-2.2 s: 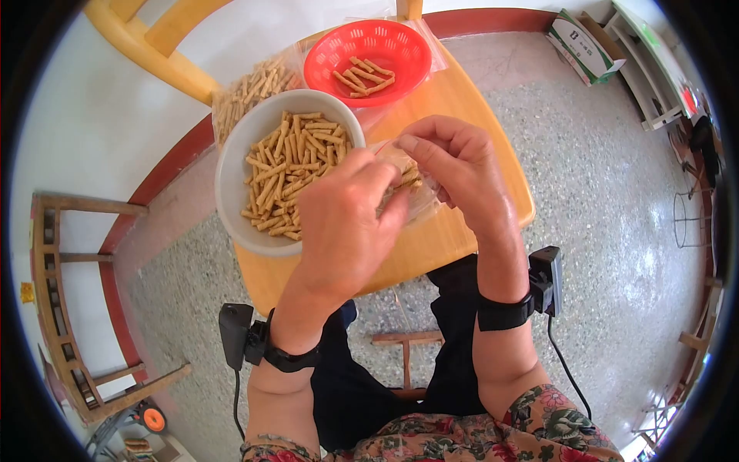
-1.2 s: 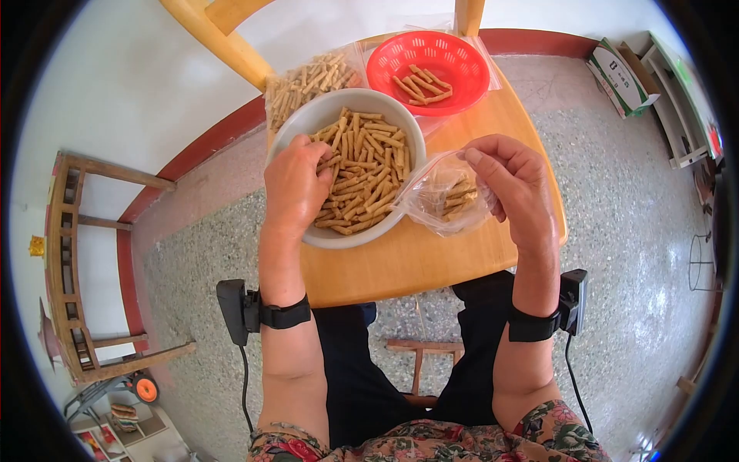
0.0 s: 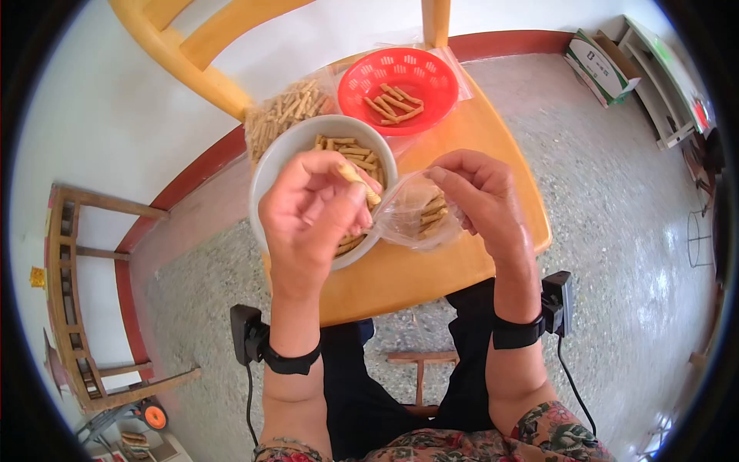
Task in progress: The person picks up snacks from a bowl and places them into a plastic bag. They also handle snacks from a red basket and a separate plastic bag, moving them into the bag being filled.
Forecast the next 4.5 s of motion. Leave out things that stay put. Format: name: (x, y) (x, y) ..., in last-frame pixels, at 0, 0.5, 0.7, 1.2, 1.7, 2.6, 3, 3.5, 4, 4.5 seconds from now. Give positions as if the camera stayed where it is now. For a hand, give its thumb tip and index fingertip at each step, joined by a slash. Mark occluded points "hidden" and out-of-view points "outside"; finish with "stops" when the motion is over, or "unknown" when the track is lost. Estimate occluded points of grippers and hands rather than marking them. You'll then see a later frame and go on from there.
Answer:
clear zip bag with snack sticks: (423, 211) (437, 210) (424, 208) (419, 205) (419, 206) (427, 209) (426, 208) (433, 204) (475, 197) (487, 191)
tan snack stick: hidden hidden hidden hidden (308, 177) (390, 193) (391, 179) (427, 204) hidden hidden
left hand: (360, 189)/(355, 173) (408, 199)/(410, 187) (305, 164)/(302, 162) (297, 200)/(294, 199) (303, 188)/(307, 173) (395, 208)/(388, 179) (389, 185)/(382, 155) (391, 199)/(385, 174) (457, 169)/(459, 159) (457, 246)/(445, 185)
right hand: (436, 172)/(433, 177) (437, 169)/(432, 171) (439, 164)/(433, 169) (446, 157)/(435, 166) (441, 160)/(432, 168) (438, 164)/(434, 172) (439, 165)/(433, 171) (448, 160)/(443, 166) (494, 155)/(487, 161) (525, 158)/(516, 163)

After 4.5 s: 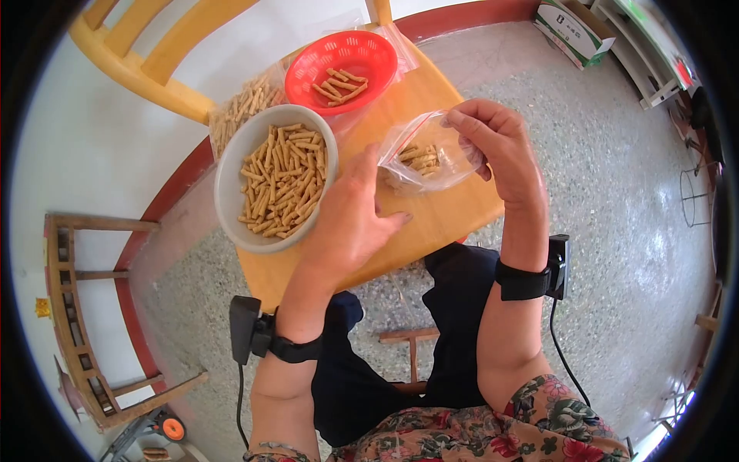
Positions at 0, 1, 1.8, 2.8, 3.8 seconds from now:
clear zip bag with snack sticks: (423, 155) (439, 151) (406, 168) (389, 166) (362, 183)
left hand: (402, 215)/(382, 156) (385, 181)/(389, 168) (399, 199)/(414, 184) (403, 209)/(407, 198) (245, 182)/(249, 177)
right hand: (455, 115)/(449, 122) (473, 111)/(466, 117) (406, 143)/(406, 150) (402, 140)/(404, 149) (373, 141)/(374, 149)

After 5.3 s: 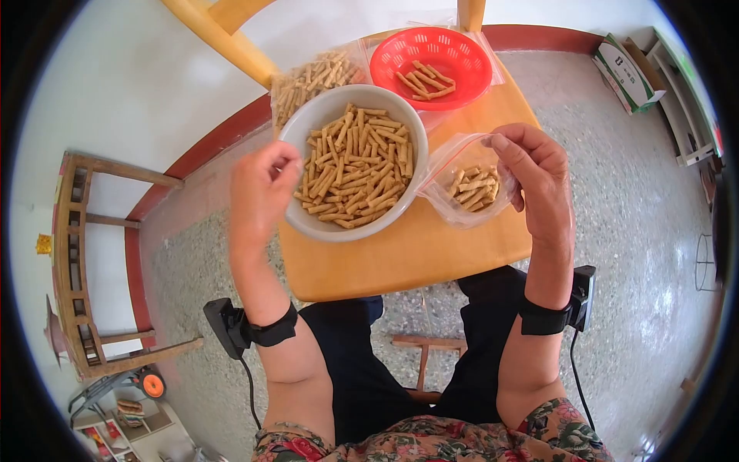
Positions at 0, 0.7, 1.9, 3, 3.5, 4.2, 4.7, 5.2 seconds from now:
clear zip bag with snack sticks: (468, 182) (467, 182) (478, 186) (493, 188) (490, 185) (474, 182) (460, 181) (460, 180)
left hand: (295, 161)/(293, 159) (331, 172)/(332, 164) (456, 192)/(459, 186) (470, 210)/(474, 196) (444, 189)/(454, 175) (357, 153)/(364, 142) (343, 132)/(340, 123) (364, 156)/(364, 143)
right hand: (498, 135)/(488, 146) (491, 140)/(485, 149) (487, 144)/(480, 148) (510, 145)/(502, 150) (511, 150)/(503, 154) (507, 143)/(501, 149) (488, 140)/(481, 148) (487, 143)/(479, 150)

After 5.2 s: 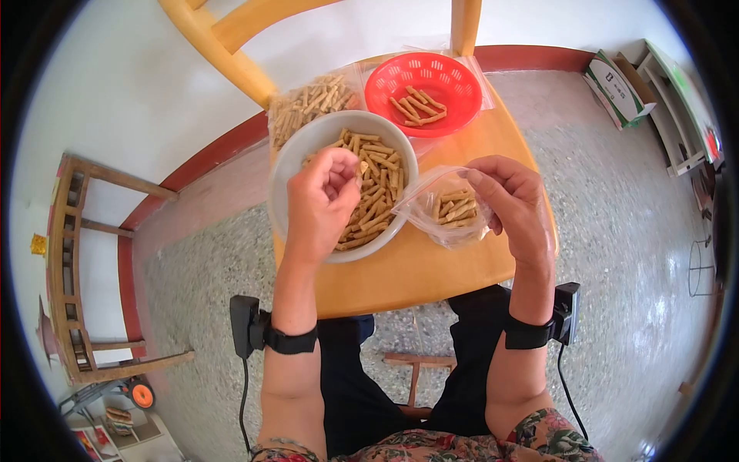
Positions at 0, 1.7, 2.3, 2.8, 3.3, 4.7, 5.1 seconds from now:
tan snack stick: hidden hidden (368, 192) (456, 206) hidden hidden hidden
left hand: (357, 182)/(358, 170) (330, 197)/(325, 199) (365, 199)/(366, 188) (445, 220)/(450, 206) (402, 174)/(402, 166) (358, 170)/(356, 162) (356, 171)/(352, 164)

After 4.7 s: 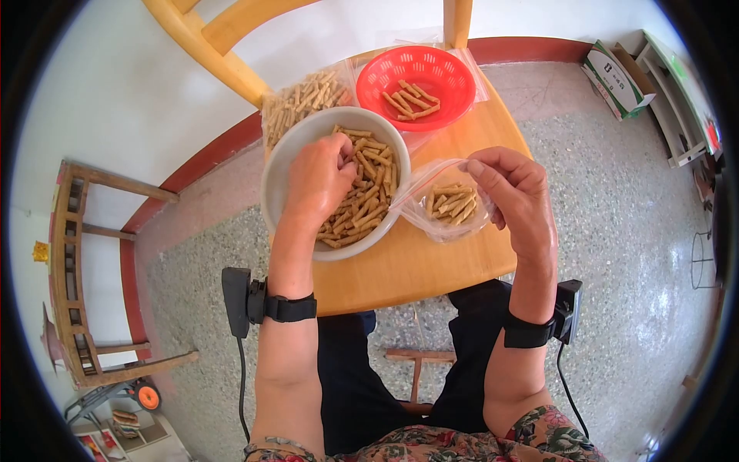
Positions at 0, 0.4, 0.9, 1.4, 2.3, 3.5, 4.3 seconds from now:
tan snack stick: hidden hidden hidden (366, 148) (438, 193) hidden hidden
left hand: (350, 167)/(348, 159) (348, 167)/(344, 161) (351, 171)/(348, 161) (365, 161)/(365, 153) (433, 197)/(425, 169) (334, 168)/(334, 163) (363, 165)/(367, 153)

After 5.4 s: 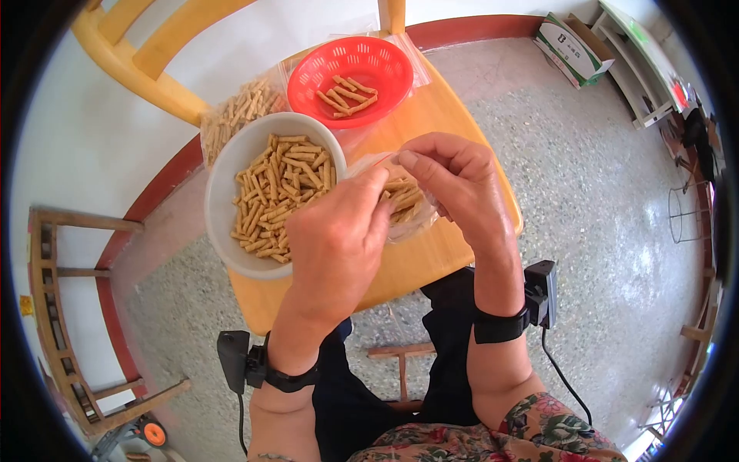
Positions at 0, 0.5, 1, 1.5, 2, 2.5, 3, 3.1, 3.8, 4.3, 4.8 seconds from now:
clear zip bag with snack sticks: (402, 200) (385, 199) (385, 198) (379, 201) (383, 199) (400, 203) (388, 198) (387, 198) (377, 203) (374, 206) (381, 202)
tan snack stick: hidden hidden hidden (292, 158) (329, 175) (382, 186) hidden hidden hidden hidden hidden
left hand: (375, 196)/(380, 171) (286, 182)/(291, 168) (301, 174)/(305, 160) (283, 159)/(299, 144) (332, 179)/(332, 163) (382, 205)/(375, 186) (268, 166)/(263, 159) (247, 171)/(246, 165) (269, 187)/(263, 189) (268, 191)/(267, 189) (290, 202)/(301, 151)
right hand: (407, 157)/(403, 163) (409, 156)/(408, 163) (411, 155)/(408, 163) (404, 156)/(400, 165) (399, 160)/(396, 166) (400, 162)/(397, 168) (412, 156)/(408, 162) (410, 155)/(406, 162) (398, 160)/(393, 165) (393, 161)/(387, 169) (399, 162)/(394, 167)

